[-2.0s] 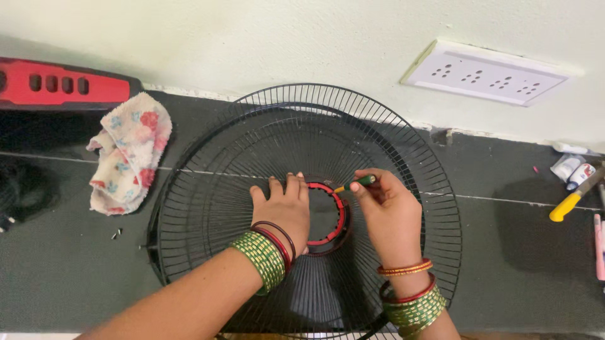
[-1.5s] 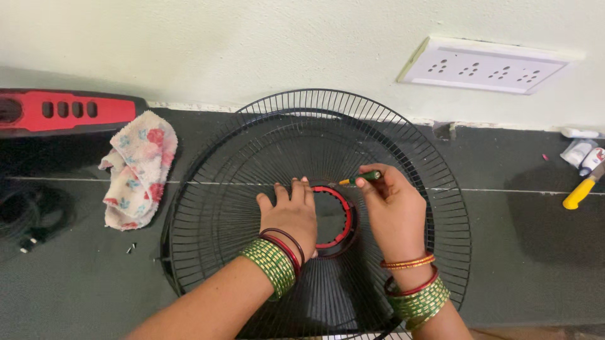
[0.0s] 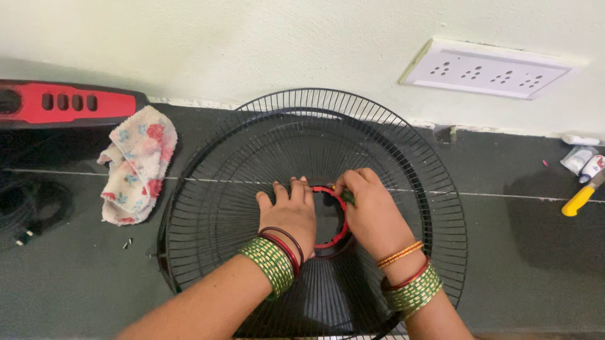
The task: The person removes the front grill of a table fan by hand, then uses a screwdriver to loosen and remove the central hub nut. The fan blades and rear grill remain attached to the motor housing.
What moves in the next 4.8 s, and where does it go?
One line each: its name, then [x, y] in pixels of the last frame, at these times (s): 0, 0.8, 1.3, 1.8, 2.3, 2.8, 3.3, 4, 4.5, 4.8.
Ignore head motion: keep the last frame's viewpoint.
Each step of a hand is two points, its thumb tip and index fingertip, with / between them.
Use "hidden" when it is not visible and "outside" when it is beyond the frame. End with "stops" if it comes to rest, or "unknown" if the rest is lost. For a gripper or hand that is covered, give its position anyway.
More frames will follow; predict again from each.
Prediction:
small green and yellow screwdriver: [347, 196] [346, 175] [342, 181] [342, 175] [338, 177] [334, 178] [339, 177] stops
right hand: [347, 201]/[340, 189] [343, 177]/[349, 164] [352, 173]/[346, 142] [348, 173]/[345, 147] [329, 178]/[331, 160] [342, 176]/[328, 161] [345, 170]/[344, 149] [334, 176]/[336, 165] [350, 173]/[339, 162] [335, 180]/[339, 161]

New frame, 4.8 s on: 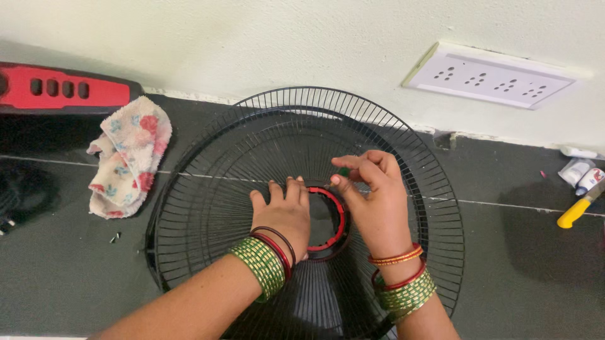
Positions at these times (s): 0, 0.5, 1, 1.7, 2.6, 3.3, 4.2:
small green and yellow screwdriver: [341, 175] [344, 176] [342, 180] [340, 184] [343, 183] [365, 199] hidden
right hand: [335, 181]/[340, 161] [353, 177]/[347, 159] [350, 178]/[342, 160] [342, 180]/[340, 160] [355, 182]/[354, 156] [377, 174]/[369, 167] [325, 196]/[329, 191]

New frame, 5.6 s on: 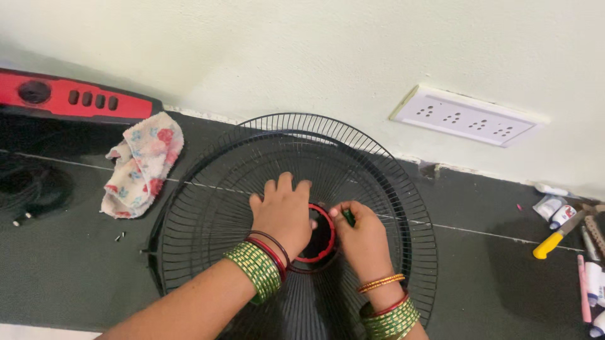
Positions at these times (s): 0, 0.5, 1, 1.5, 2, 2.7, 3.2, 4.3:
small green and yellow screwdriver: [348, 216] [372, 214] [364, 214] [325, 229] [303, 225] [238, 193] [231, 196] [304, 212]
tiny metal screw: [331, 211] [354, 210] hidden hidden hidden hidden hidden hidden
left hand: [313, 224]/[306, 186] [352, 210]/[349, 211] [344, 216]/[331, 220] [312, 195]/[302, 206] [297, 184]/[286, 197] [205, 185]/[200, 186] [168, 229]/[168, 230] [259, 203]/[250, 203]
right hand: [334, 211]/[340, 210] [357, 209]/[352, 216] [352, 214]/[348, 193] [320, 212]/[330, 180] [295, 205]/[305, 176] [226, 195]/[237, 168] [222, 199]/[229, 171] [298, 225]/[305, 193]

